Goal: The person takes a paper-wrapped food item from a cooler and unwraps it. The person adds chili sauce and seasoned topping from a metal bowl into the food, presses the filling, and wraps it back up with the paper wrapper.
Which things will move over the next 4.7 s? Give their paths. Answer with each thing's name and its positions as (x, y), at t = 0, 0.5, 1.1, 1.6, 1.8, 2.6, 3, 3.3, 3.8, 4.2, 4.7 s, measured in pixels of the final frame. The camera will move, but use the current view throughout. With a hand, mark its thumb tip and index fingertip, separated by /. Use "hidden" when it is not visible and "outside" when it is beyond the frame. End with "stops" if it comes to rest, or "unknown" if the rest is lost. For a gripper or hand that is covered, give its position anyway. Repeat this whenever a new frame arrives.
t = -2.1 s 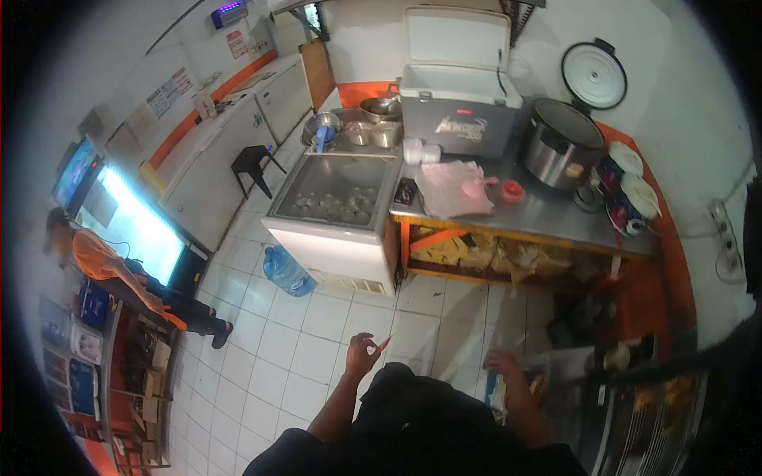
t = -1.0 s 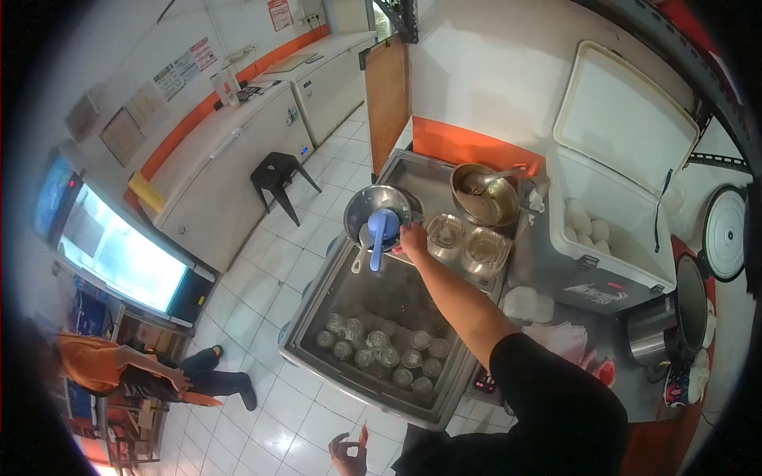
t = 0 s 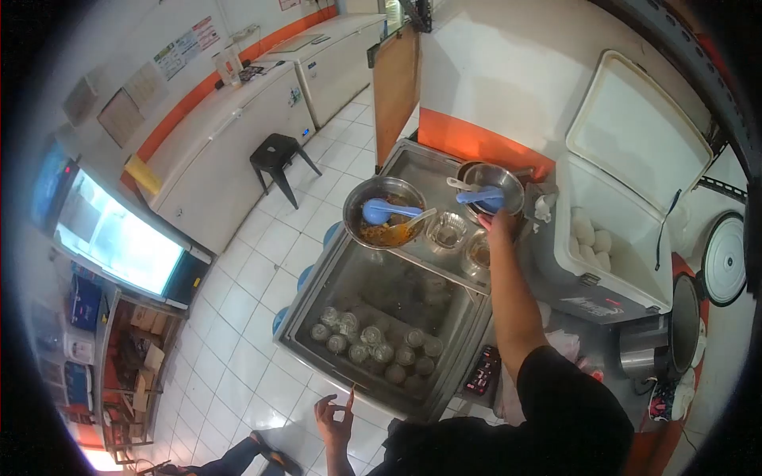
steel mixing bowl with orange food: (385, 213) (385, 213) (369, 242) (547, 378) (592, 395) (597, 402) stops
blue plastic rice scoop: (383, 211) (383, 211) (366, 238) (547, 372) (596, 390) (607, 398) stops
orange-stained white rice paddle: (405, 225) (405, 225) (402, 249) (579, 388) (604, 414) (609, 417) (620, 413) (619, 415) (618, 416) hidden hidden
clear packet of chili sauce: (350, 399) (355, 394) (359, 406) (397, 387) (440, 384) (570, 398) (581, 381) (599, 375) (590, 374) stops
left hand: (349, 408)/(344, 409) (353, 404)/(348, 403) (360, 412)/(354, 418) (402, 402)/(398, 403) (447, 400)/(445, 399) (585, 408)/(587, 407) (595, 389)/(595, 388) (612, 382)/(612, 379) (604, 376)/(604, 367) (572, 454)/(567, 450) (510, 391)/(510, 390)
right hand: (500, 206)/(495, 208) (438, 232)/(440, 234) (393, 265)/(393, 258) (564, 411)/(565, 401) (594, 427)/(592, 422) (624, 416)/(624, 417) (627, 404)/(628, 401) (629, 408)/(631, 404) (631, 411)/(633, 408) (634, 390)/(634, 387) (600, 236)/(597, 228)

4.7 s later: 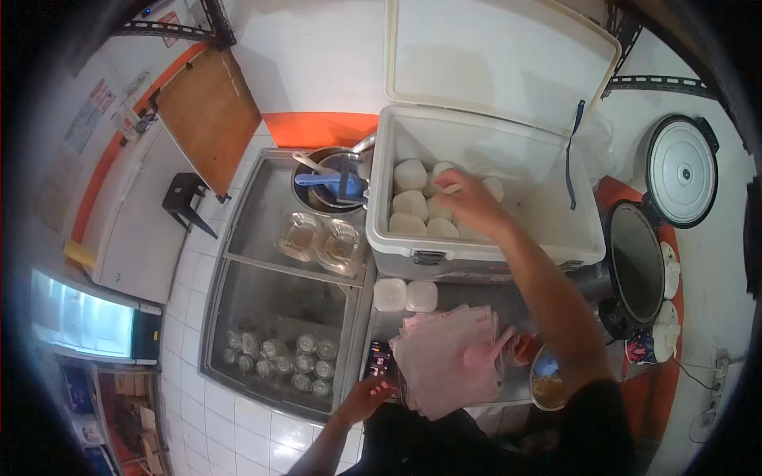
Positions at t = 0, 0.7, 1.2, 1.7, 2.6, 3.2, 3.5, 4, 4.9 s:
white paper wrapper: (443, 178) (416, 181) (535, 351) (569, 404) (575, 386) (569, 381) (572, 381) (577, 383) (578, 392)
round portion of rice: hidden (418, 180) (520, 341) (542, 403) (547, 390) (543, 388) (549, 384) (556, 379) (554, 389)
left hand: (392, 392)/(395, 390) (346, 391)/(350, 385) (538, 373)/(531, 318) (561, 414)/(555, 399) (570, 397)/(564, 382) (558, 387)/(554, 372) (552, 383)/(549, 369) (560, 382)/(561, 368) (568, 391)/(572, 383)
right hand: (437, 196)/(439, 185) (412, 175)/(423, 183) (557, 345)/(537, 321) (579, 404)/(569, 396) (581, 387)/(578, 382) (579, 389)/(580, 387) (587, 383)/(587, 383) stops

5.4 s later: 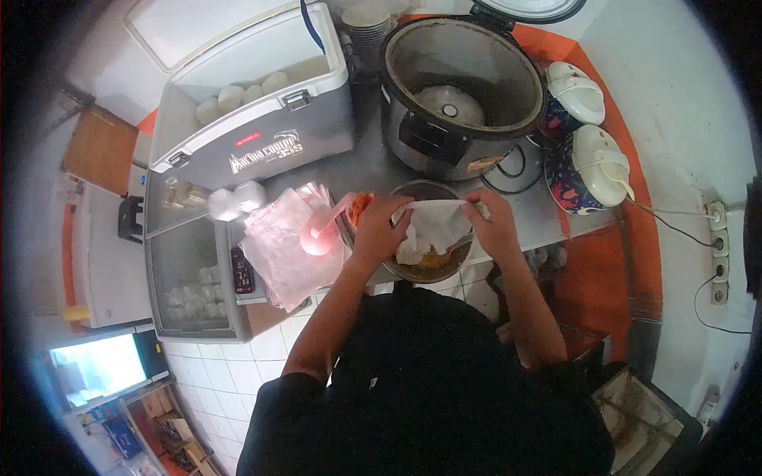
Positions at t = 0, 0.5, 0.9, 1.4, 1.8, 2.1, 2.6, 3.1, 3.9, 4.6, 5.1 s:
white paper wrapper: (433, 227) (432, 200) (427, 208) (437, 211) (439, 212) (441, 221) (435, 222) (324, 265) (290, 252) (291, 244) (293, 240)
pink plastic rice scoop: (323, 231) (323, 231) (323, 231) (323, 231) (323, 231) (323, 231) (323, 231) (323, 231) (323, 231) (331, 179) (342, 174)
left hand: (410, 214)/(410, 201) (394, 187)/(392, 183) (382, 201)/(381, 196) (435, 257)/(437, 239) (431, 252)/(432, 240) (426, 274)/(434, 266) (407, 227)/(396, 221) (293, 290)/(281, 275) (253, 277)/(242, 272) (301, 264)/(280, 229) (295, 265)/(272, 236)
right hand: (465, 208)/(466, 202) (460, 203)/(466, 189) (454, 215)/(452, 212) (460, 212)/(461, 208) (465, 214)/(465, 210) (469, 212)/(469, 208) (462, 208)/(465, 203) (329, 230)/(325, 223) (279, 229)/(285, 216) (335, 180)/(337, 170) (288, 224)/(283, 218)

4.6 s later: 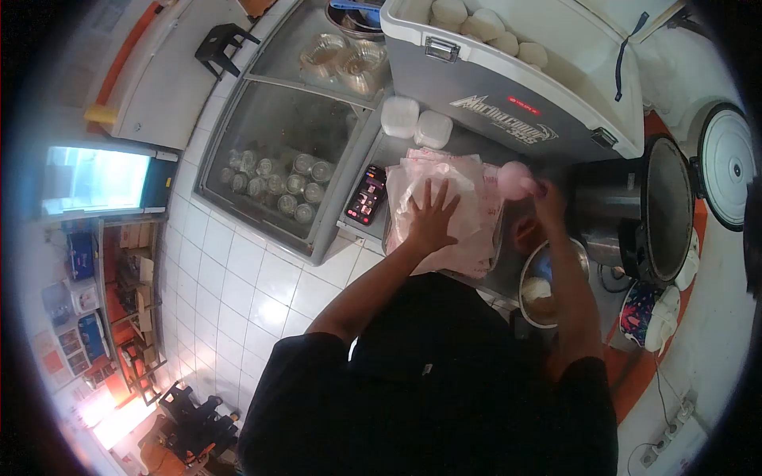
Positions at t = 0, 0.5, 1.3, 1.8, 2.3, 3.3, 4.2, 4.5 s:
clear packet of chili sauce: (527, 232) (527, 232) (529, 232) (558, 288) (548, 298) (542, 305) stops
left hand: (454, 242)/(459, 195) (446, 238)/(448, 197) (525, 234)/(524, 225) (557, 281)/(554, 278) (548, 306)/(546, 287) (544, 302)/(538, 299) (547, 297)/(539, 295) (549, 297)/(539, 291)
right hand: (531, 191)/(535, 182) (468, 197)/(468, 187) (582, 317)/(581, 310) (565, 304)/(567, 292) (551, 312)/(549, 302) (555, 306)/(549, 305) (550, 298)/(544, 303) (547, 299)/(542, 302)

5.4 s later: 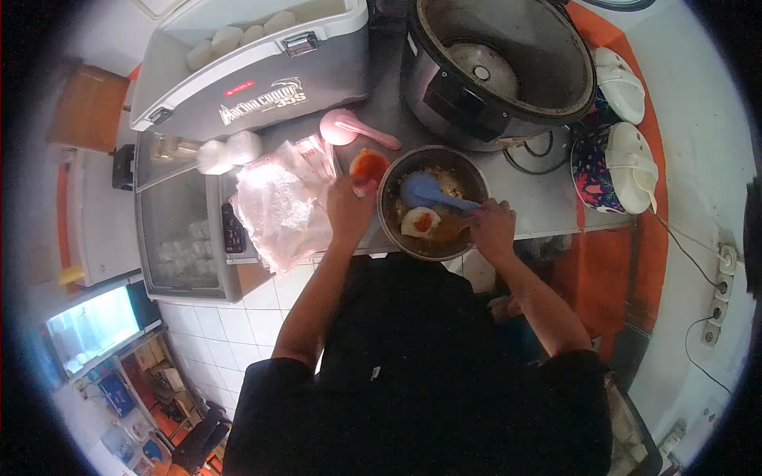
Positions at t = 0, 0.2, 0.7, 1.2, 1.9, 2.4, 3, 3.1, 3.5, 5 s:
blue plastic rice scoop: (432, 193) (432, 193) (435, 190) (363, 207) (342, 227) (339, 233) (336, 220) (336, 220) (334, 221) (333, 209)
orange-stained white rice paddle: (454, 226) (454, 227) (474, 230) (443, 228) (433, 201) (426, 184) (419, 207) (421, 201) (414, 221) (433, 208)
round portion of rice: (419, 223) (419, 223) (419, 223) (419, 223) (416, 209) (414, 212) (411, 209) (411, 209) (407, 213) (411, 190)
left hand: (373, 189)/(353, 174) (384, 222)/(373, 207) (448, 197)/(461, 186) (347, 231)/(342, 216) (325, 255)/(317, 242) (323, 260)/(314, 248) (318, 248)/(310, 237) (320, 247)/(312, 236) (319, 247)/(310, 237) (317, 235)/(309, 224)
right hand: (475, 222)/(476, 215) (476, 223)/(478, 214) (494, 241)/(501, 237) (464, 232)/(468, 227) (457, 196)/(459, 196) (445, 173)/(449, 172) (436, 210)/(441, 210) (441, 200)/(445, 200) (423, 204)/(428, 204) (452, 209)/(450, 213)

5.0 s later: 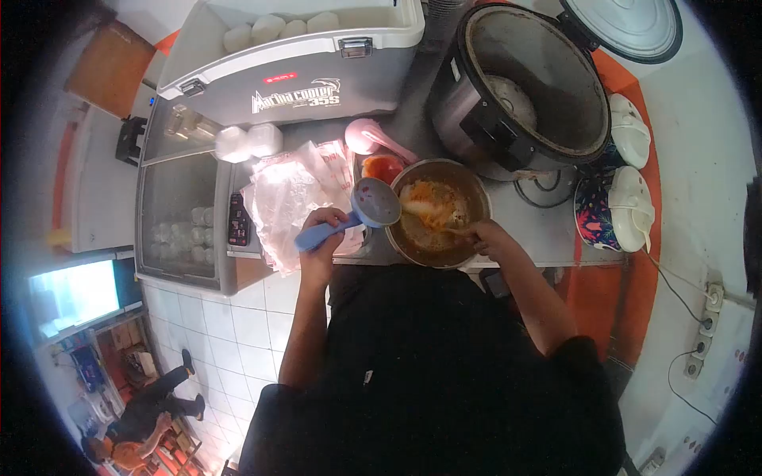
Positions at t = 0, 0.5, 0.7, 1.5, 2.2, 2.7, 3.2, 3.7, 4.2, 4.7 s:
blue plastic rice scoop: (358, 214) (355, 212) (346, 215) (341, 227) (335, 237) (349, 236) (346, 236) (357, 229) (352, 222) (357, 214)
orange-stained white rice paddle: (445, 227) (432, 220) (423, 189) (466, 203) (441, 198) (415, 213) (438, 216) (461, 202) (451, 212) (443, 237)
round portion of rice: (425, 208) (424, 205) (425, 214) (425, 212) (425, 197) (420, 203) (423, 208) (428, 211) (429, 222) (425, 225)
left hand: (341, 238)/(335, 225) (337, 237)/(331, 224) (331, 241)/(323, 229) (326, 255)/(318, 243) (327, 257)/(319, 247) (333, 261)/(326, 249) (334, 260)/(326, 248) (341, 256)/(334, 243) (334, 247)/(328, 235) (340, 239)/(332, 227)
right hand: (464, 231)/(461, 235) (449, 204)/(453, 201) (444, 194)/(452, 189) (468, 202)/(482, 193) (448, 210)/(456, 194) (432, 212)/(438, 208) (453, 201)/(459, 201) (472, 208)/(477, 205) (460, 217)/(459, 214) (458, 233)/(460, 233)

